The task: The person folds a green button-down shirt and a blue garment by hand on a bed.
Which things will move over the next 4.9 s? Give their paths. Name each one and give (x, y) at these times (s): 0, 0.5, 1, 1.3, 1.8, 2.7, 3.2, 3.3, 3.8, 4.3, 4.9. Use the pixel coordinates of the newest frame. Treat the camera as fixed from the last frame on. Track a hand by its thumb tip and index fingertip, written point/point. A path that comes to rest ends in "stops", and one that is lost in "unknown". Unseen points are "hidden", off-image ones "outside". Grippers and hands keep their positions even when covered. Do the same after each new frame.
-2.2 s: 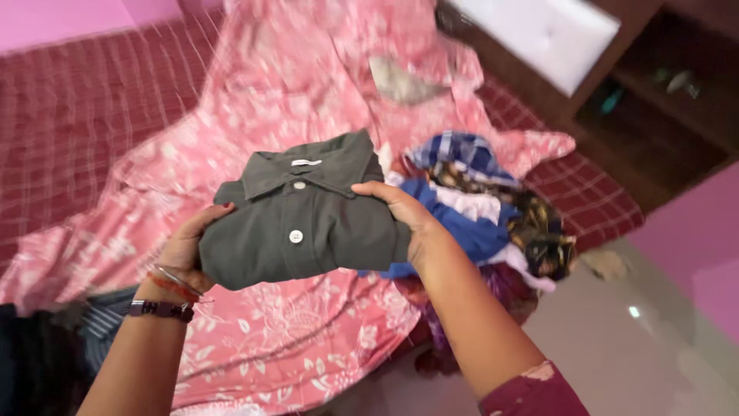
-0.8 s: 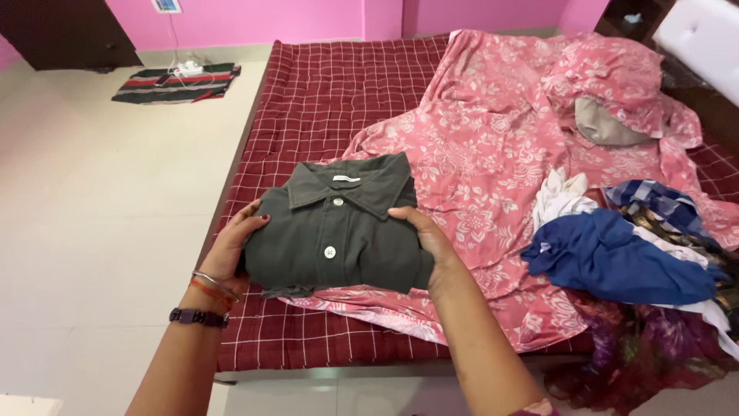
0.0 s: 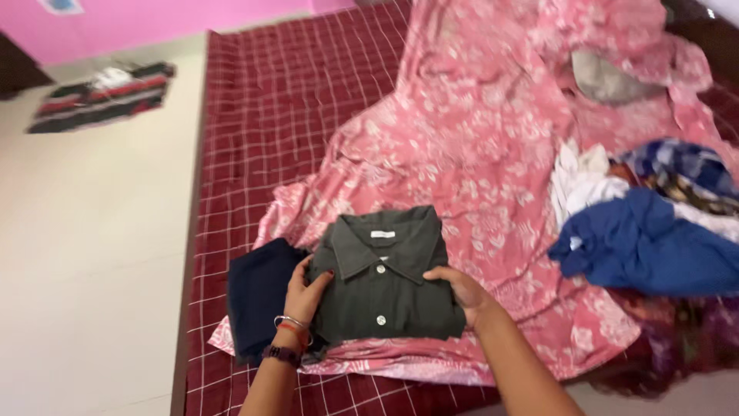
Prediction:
dark green button-down shirt: (385, 281) (382, 278) (347, 282) (347, 273) (348, 265) (395, 298) stops
left hand: (330, 275)/(319, 257) (346, 271)/(329, 255) (353, 262)/(339, 244) (357, 266)/(348, 248) (357, 255)/(348, 239) (428, 223)/(459, 209) outside outside outside outside outside
right hand: (430, 274)/(412, 279) (413, 271)/(408, 261) (377, 264)/(392, 248) (362, 251)/(368, 232) (363, 250)/(369, 232) (656, 304)/(587, 260) outside outside outside outside outside

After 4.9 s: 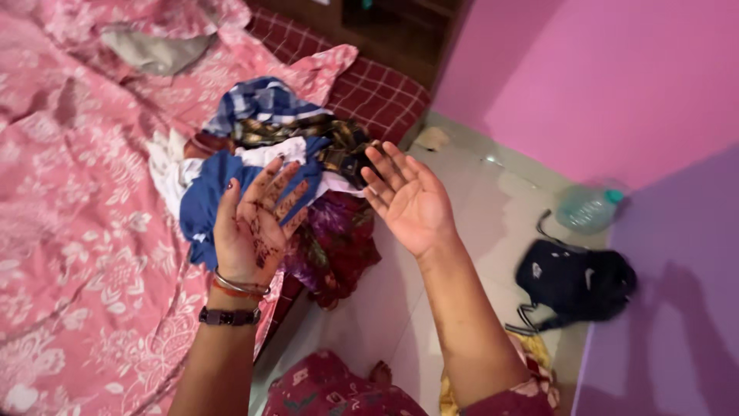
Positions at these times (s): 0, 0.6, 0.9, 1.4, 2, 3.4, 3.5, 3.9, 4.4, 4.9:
blue shirt: (219, 202) (219, 202) (219, 202) (219, 202) (219, 202) (238, 135) (243, 129) (250, 50) outside (259, 57)
left hand: (231, 184)/(280, 162) (214, 132)/(243, 126) (249, 152)/(266, 149) (278, 128)/(284, 131) (291, 147)/(287, 150) (208, 114)/(203, 111) (204, 74)/(202, 71) (239, 17)/(203, 9) outside outside/(144, 21)
right hand: (410, 163)/(388, 148) (332, 108)/(315, 107) (292, 136)/(280, 140) (293, 127)/(286, 131) (289, 140)/(280, 143) (243, 133)/(234, 96) (240, 113)/(240, 79) outside outside outside

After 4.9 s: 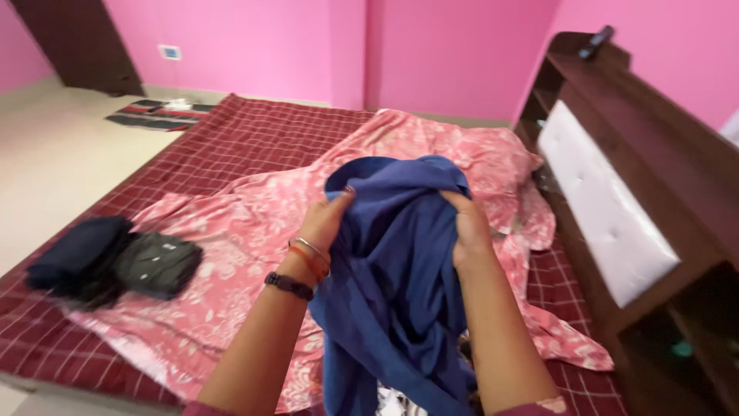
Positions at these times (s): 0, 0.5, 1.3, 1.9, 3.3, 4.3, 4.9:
blue shirt: (395, 272) (268, 319) (218, 331) (213, 271) (214, 323) (292, 305) (307, 312)
left hand: (356, 191)/(359, 209) (212, 184)/(223, 185) (179, 234)/(167, 234) (141, 172)/(148, 165) (197, 241)/(205, 244) (294, 276)/(298, 284) (285, 278)/(287, 278)
right hand: (442, 189)/(434, 180) (223, 260)/(247, 225) (182, 178)/(170, 196) (176, 189)/(169, 163) (245, 265)/(246, 262) (306, 229)/(304, 224) (311, 260)/(322, 238)

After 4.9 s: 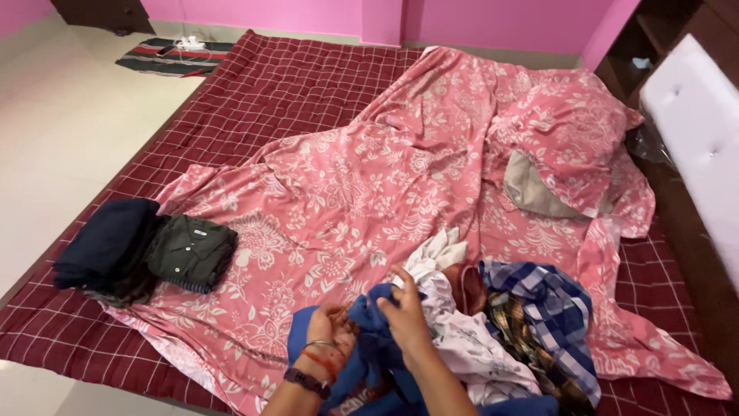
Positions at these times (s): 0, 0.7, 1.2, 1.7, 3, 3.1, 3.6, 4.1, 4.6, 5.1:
blue shirt: (372, 352) (385, 401) outside outside (305, 379) (295, 367) (311, 353) (313, 344) (317, 343) (325, 345)
left hand: (343, 306)/(345, 305) (379, 317)/(383, 325) (362, 357)/(362, 367) outside (289, 295)/(289, 293) (290, 268)/(289, 267) (305, 279)/(305, 282) (307, 287)/(309, 284) (307, 286)/(306, 294) (303, 294)/(306, 306)
right hand: (380, 300)/(392, 268) (382, 320)/(385, 310) (392, 366)/(391, 359) outside (308, 301)/(306, 304) (309, 276)/(306, 276) (305, 278)/(314, 282) (301, 292)/(307, 292) (302, 298)/(305, 297) (293, 300)/(297, 299)

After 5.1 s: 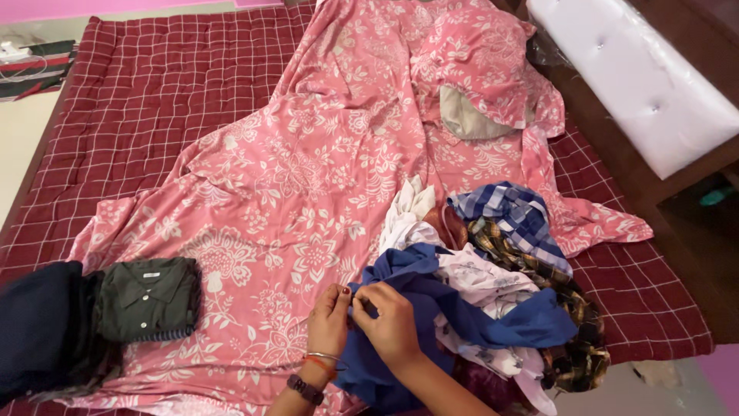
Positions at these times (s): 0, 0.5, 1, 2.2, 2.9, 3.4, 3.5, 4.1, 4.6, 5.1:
blue shirt: (398, 329) (381, 337) (381, 345) (371, 365) (359, 340) (294, 263) (289, 262) (328, 295) (315, 272) (272, 264)
left hand: (346, 291)/(352, 302) (349, 289)/(346, 282) (363, 324)/(365, 322) (335, 297)/(329, 303) (338, 271)/(347, 284) (295, 202)/(296, 192) (298, 205)/(297, 190) (294, 197)/(303, 193) (310, 211)/(265, 174) (258, 120)/(226, 116)
right hand: (355, 301)/(359, 299) (369, 287)/(364, 291) (380, 303)/(378, 272) (372, 306)/(367, 307) (334, 214)/(321, 219) (284, 224)/(311, 174) (271, 230)/(290, 182) (304, 235)/(304, 235) (303, 191)/(291, 183) (271, 144)/(271, 2)

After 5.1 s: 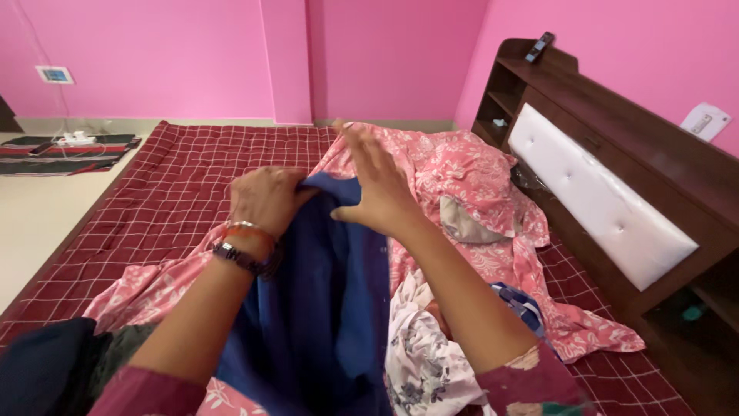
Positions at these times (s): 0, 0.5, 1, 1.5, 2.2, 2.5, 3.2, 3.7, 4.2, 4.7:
blue shirt: (318, 300) (310, 290) (298, 275) (293, 272) (337, 270) (376, 267) (410, 285) (411, 295) (414, 301) (409, 322)
left hand: (323, 191)/(299, 187) (246, 212)/(234, 211) (248, 157)/(254, 163) (261, 148)/(240, 132) (315, 183)/(265, 157) (382, 223)/(360, 226) (397, 219)/(390, 226) (391, 224)/(389, 235) (398, 230)/(388, 238) (381, 243)/(375, 246)
right hand: (336, 205)/(357, 121) (357, 160)/(356, 155) (317, 181)/(328, 171) (314, 178)/(332, 141) (349, 193)/(353, 174) (372, 195)/(373, 177) (400, 220)/(399, 200) (402, 222)/(414, 206) (400, 228)/(407, 219) (385, 244)/(391, 245)

